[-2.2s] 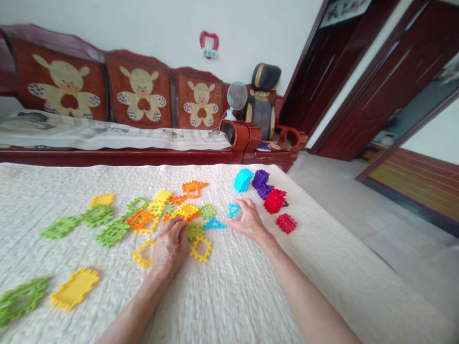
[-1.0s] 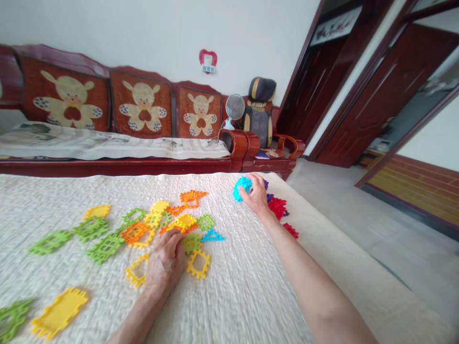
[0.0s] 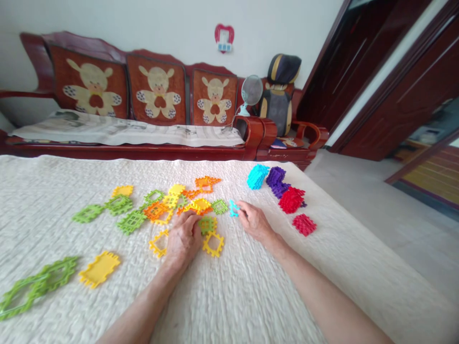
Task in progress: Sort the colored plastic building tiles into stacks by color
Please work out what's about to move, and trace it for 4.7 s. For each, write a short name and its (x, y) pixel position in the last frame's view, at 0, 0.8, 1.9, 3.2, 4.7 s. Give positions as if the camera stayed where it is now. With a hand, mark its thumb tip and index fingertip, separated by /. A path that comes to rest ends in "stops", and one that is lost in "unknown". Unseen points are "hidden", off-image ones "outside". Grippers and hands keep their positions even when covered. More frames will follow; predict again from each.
blue triangle tile: (234, 208) (238, 215) (262, 169) stops
left hand: (195, 223)/(203, 220) (186, 219)/(192, 213) (191, 219)/(195, 215) (197, 225)/(204, 222) (161, 319)/(174, 306)
right hand: (239, 211)/(233, 208) (248, 224)/(236, 207) (259, 173)/(263, 162) (246, 246)/(238, 236) (224, 290)/(217, 267)

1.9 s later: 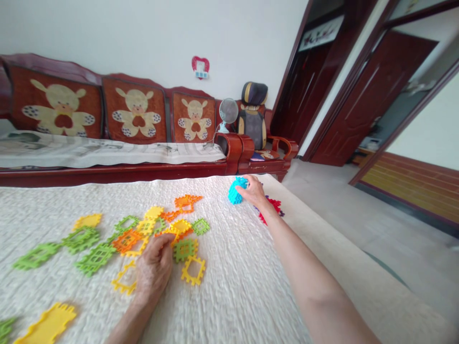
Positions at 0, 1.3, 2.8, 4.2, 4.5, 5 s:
left hand: (169, 244)/(174, 239) (177, 249)/(185, 245) outside (137, 297)/(148, 294) (138, 296)/(146, 294) (136, 300)/(142, 296)
right hand: (238, 187)/(241, 176) (229, 265)/(221, 256) (206, 322)/(199, 296) (265, 266)/(255, 246) (299, 230)/(288, 224) (282, 215)/(276, 212)

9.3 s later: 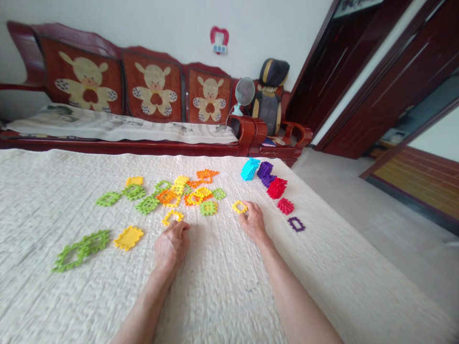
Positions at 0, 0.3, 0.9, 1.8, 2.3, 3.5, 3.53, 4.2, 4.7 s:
yellow square frame tile: (240, 207) (240, 207) (241, 207) (251, 194) stops
right hand: (241, 213)/(241, 203) (239, 213)/(244, 200) (240, 214)/(244, 200) (251, 198)/(255, 190) (252, 197)/(255, 190) (242, 196)/(239, 188) (240, 197)/(235, 190) (216, 214)/(209, 199) (219, 215)/(213, 204)

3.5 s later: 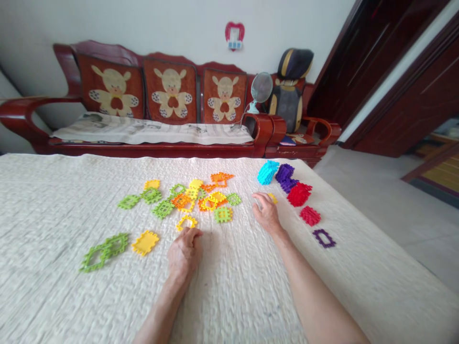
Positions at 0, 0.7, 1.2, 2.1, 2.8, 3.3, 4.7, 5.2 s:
yellow square frame tile: (192, 192) (192, 192) (192, 192) (192, 192) (191, 194) (193, 196) (264, 201) (270, 197)
left hand: (192, 238)/(201, 237) (193, 237)/(201, 236) (194, 237)/(202, 236) (193, 238)/(202, 236) (167, 233)/(171, 219) (177, 232)/(182, 218) (185, 229)/(189, 223) (186, 229)/(189, 224)
right hand: (256, 204)/(251, 196) (230, 221)/(223, 206) (233, 223)/(227, 211) (232, 218)/(229, 215) (197, 199)/(189, 191) (191, 203)/(189, 192) (261, 207)/(267, 197) (270, 202)/(275, 194)

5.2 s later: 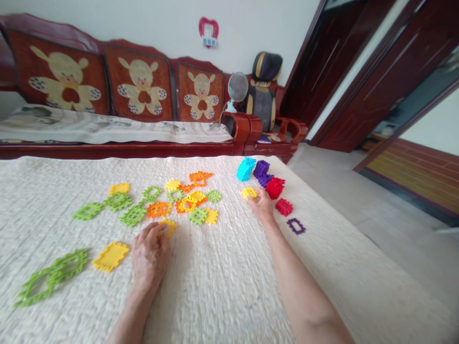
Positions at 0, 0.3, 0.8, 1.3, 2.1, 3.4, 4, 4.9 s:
yellow square frame tile: (167, 228) (167, 228) (167, 228) (167, 228) (182, 242) (184, 228) (183, 223) (197, 214)
left hand: (162, 234)/(166, 228) (162, 234)/(167, 228) (152, 235)/(158, 225) (165, 234)/(171, 226) (166, 230)/(170, 224) (185, 231)/(182, 235) (179, 227)/(181, 237) (179, 226)/(181, 232)
right hand: (249, 197)/(253, 189) (247, 197)/(252, 190) (248, 195)/(253, 187) (213, 215)/(206, 211) (193, 242)/(180, 244) (189, 235)/(184, 214) (189, 234)/(186, 218) (200, 222)/(201, 207)

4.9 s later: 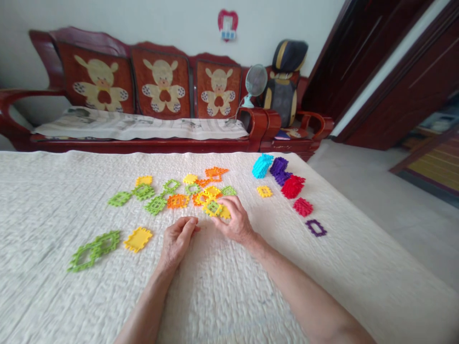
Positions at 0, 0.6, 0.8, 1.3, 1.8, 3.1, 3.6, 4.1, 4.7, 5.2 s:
yellow square frame tile: (213, 207) (265, 189) (265, 189) (265, 190) (263, 191) (263, 191) (263, 191) (263, 191) hidden hidden
yellow square frame tile: (203, 198) (203, 198) (203, 198) (203, 198) (203, 198) (206, 223) (204, 224) (202, 228) (266, 189) (264, 189)
left hand: (196, 218)/(198, 224) (199, 220)/(197, 223) (200, 220)/(197, 223) (199, 220)/(197, 223) (182, 215)/(184, 218) (174, 214)/(179, 218) (176, 215)/(180, 218) (177, 215)/(180, 217) stops
right hand: (216, 215)/(217, 201) (263, 192)/(269, 186) (263, 192)/(270, 186) (262, 193)/(269, 188) (262, 191)/(263, 185) (208, 227)/(205, 213) (204, 233)/(203, 220) (204, 238)/(203, 226) (268, 193)/(271, 188) (265, 194)/(268, 189)

